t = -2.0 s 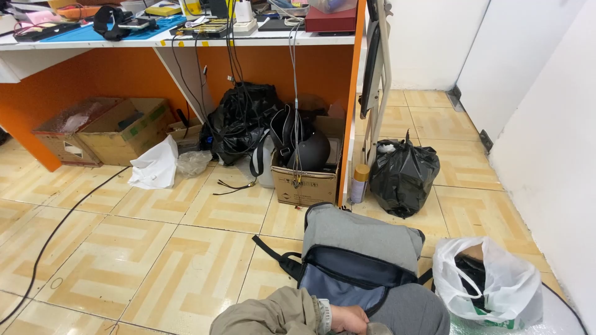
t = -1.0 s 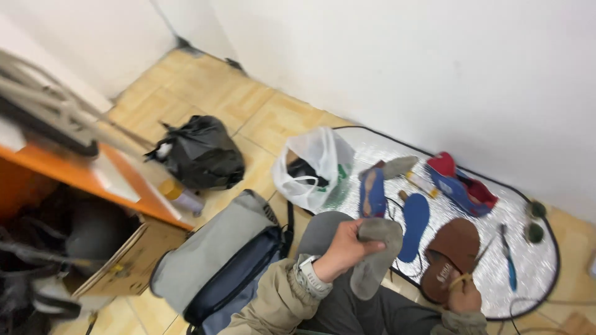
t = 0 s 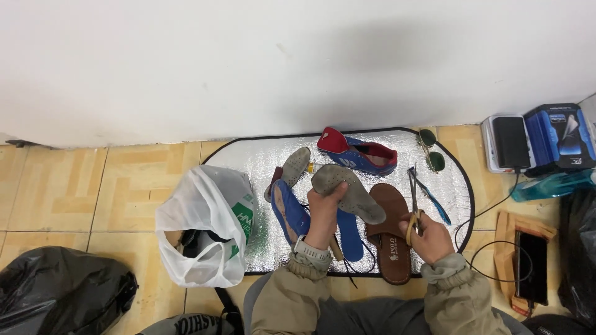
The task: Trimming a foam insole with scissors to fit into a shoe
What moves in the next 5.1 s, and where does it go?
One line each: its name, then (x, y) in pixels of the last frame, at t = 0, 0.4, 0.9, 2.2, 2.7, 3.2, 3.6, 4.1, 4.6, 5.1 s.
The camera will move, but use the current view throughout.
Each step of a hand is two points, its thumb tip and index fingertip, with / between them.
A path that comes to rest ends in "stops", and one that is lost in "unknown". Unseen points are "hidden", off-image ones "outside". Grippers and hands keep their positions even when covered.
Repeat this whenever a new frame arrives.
grey foam insole: (350, 193) (349, 195) (344, 201) (368, 242) (362, 231) (344, 221) (349, 227) (349, 227) (347, 226) (355, 232)
gold-handled scissors: (414, 208) (390, 217) (404, 206) hidden (378, 237) (392, 229) (381, 232) (380, 235) stops
left hand: (344, 183)/(335, 175) (346, 184)/(336, 174) (347, 192)/(336, 185) (373, 212)/(362, 212) (367, 211)/(357, 202) (350, 209)/(334, 199) (355, 215)/(343, 206) (355, 216)/(345, 209) (355, 215)/(347, 208) (364, 218)/(354, 212)
right hand: (401, 226)/(403, 220) (383, 228)/(400, 236) (395, 226)/(403, 230) (370, 262)/(377, 265) (376, 245)/(372, 244) (386, 255)/(394, 235) (374, 255)/(393, 246) (373, 256)/(391, 250) (377, 255)/(389, 252) (376, 260)/(391, 249)

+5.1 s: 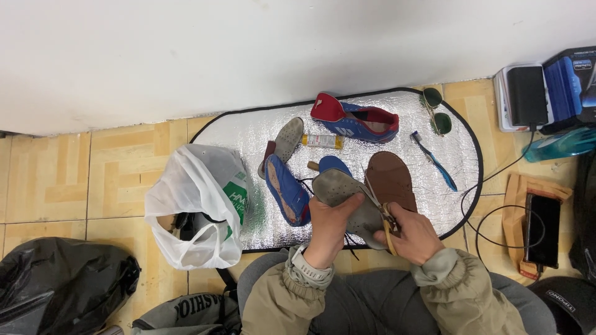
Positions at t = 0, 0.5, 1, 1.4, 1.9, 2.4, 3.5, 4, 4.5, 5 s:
grey foam insole: (351, 207) (351, 205) (351, 206) (351, 203) (352, 207) (352, 207) (345, 188) (356, 186) (379, 184) (401, 222)
gold-handled scissors: (382, 211) (383, 211) (382, 211) (387, 207) (384, 211) (383, 211) (424, 190) (439, 185) (472, 183) (451, 180)
left hand: (362, 192)/(352, 184) (364, 192)/(350, 180) (366, 193)/(353, 183) (365, 193)/(353, 181) (363, 192)/(351, 179) (364, 193)/(354, 181) (326, 176)/(318, 168) (329, 177)/(326, 172) (346, 187)/(337, 171) (394, 243)/(392, 219)
right hand: (373, 235)/(390, 223) (373, 232)/(393, 231) (371, 231)/(392, 228) (375, 225)/(389, 226) (374, 233)/(391, 224) (374, 228)/(390, 228) (391, 207)/(402, 196) (406, 197)/(419, 188) (435, 184)/(451, 181) (415, 195)/(429, 184)

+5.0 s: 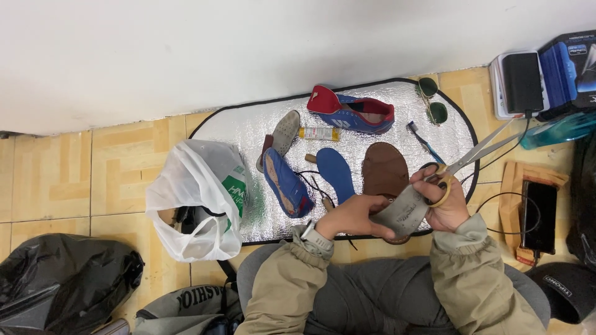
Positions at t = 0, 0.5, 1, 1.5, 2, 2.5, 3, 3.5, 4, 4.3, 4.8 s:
grey foam insole: (400, 214) (345, 184) (334, 186) (335, 187) (335, 186) (343, 194) (342, 190) stops
gold-handled scissors: (451, 169) (401, 182) (378, 202) (377, 204) (385, 197) (375, 201) (373, 205) (375, 202) (377, 204) (372, 206) (371, 205)
left hand: (394, 235)/(391, 210) (352, 175)/(344, 166) (349, 180)/(333, 169) (348, 183)/(333, 169) (348, 181)/(334, 169) (357, 185)/(345, 175) (352, 182)/(343, 176) stops
right hand: (414, 187)/(429, 175) (388, 197)/(390, 193) (369, 218)/(388, 213) (371, 219)/(387, 218) (377, 214)/(385, 217) (370, 222)/(382, 221) (366, 223)/(380, 228) (367, 219)/(380, 226) (375, 215)/(377, 223) (368, 221)/(378, 229) (364, 222)/(378, 229)

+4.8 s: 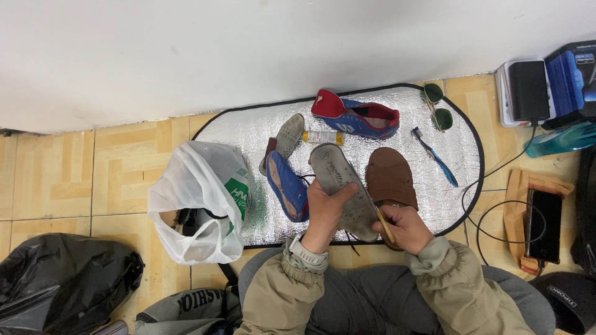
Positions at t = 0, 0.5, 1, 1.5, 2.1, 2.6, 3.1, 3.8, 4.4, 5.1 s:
grey foam insole: (346, 193) (347, 194) (344, 192) (341, 189) (333, 189) stops
gold-handled scissors: (376, 209) (391, 190) (397, 192) (359, 241) (346, 238) (346, 236) (343, 237) stops
left hand: (357, 183)/(347, 176) (359, 182)/(348, 176) (351, 178)/(342, 172) (349, 177)/(338, 170) (338, 178)/(328, 170) (339, 177)/(324, 165) (339, 176)/(327, 168) (339, 177)/(327, 167) (338, 177)/(328, 168) (343, 177)/(333, 170)
right hand: (369, 226)/(383, 234) (391, 190)/(380, 209) (393, 186)/(384, 203) (360, 230)/(352, 238) (348, 220)/(337, 233) (350, 220)/(335, 234) (347, 220)/(335, 235) (345, 222)/(332, 234) stops

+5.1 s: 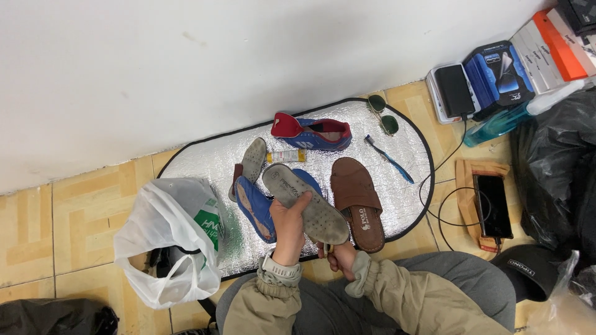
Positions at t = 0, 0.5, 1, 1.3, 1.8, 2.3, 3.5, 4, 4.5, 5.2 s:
grey foam insole: (305, 204) (307, 204) (307, 204) (302, 201) (300, 198) (306, 198) (346, 171) (337, 165) (326, 167) (338, 216)
gold-handled scissors: (327, 248) (327, 248) (326, 249) (326, 245) (350, 196) (351, 194) (385, 173) (376, 167) (371, 165) (383, 203)
right hand: (324, 233)/(318, 246) (324, 232)/(318, 246) (324, 231)/(317, 246) (322, 227)/(318, 244) (346, 197)/(334, 206) (330, 209)/(340, 200) (390, 180)/(387, 180) (380, 174)/(378, 174) (373, 174)/(368, 173) (368, 214)/(372, 209)

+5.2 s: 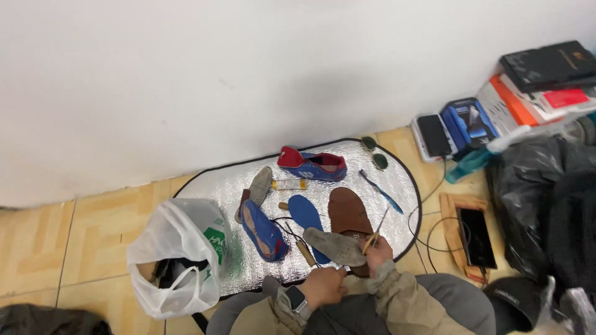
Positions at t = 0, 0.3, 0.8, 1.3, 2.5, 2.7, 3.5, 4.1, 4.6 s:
grey foam insole: (335, 247) (336, 246) (343, 220) (324, 244) (308, 240) (310, 240) (312, 242) (309, 249) (306, 249)
gold-handled scissors: (376, 234) (377, 230) (388, 228) (377, 245) (370, 244) (375, 242) (376, 241) (373, 243) (368, 247)
left hand: (343, 291)/(338, 279) (344, 288)/(337, 279) (337, 270)/(337, 257) (327, 245)/(325, 241) (313, 240)/(311, 237) (312, 242)/(310, 240) (312, 242)/(311, 240) (311, 246)/(307, 241) (310, 245)/(302, 240)
right hand: (363, 244)/(367, 240) (361, 245)/(365, 240) (368, 240)/(375, 235) (354, 266)/(360, 253) (351, 268)/(358, 258) (355, 259)/(361, 252) (356, 258)/(363, 251) (352, 261)/(358, 255) (350, 265)/(356, 258)

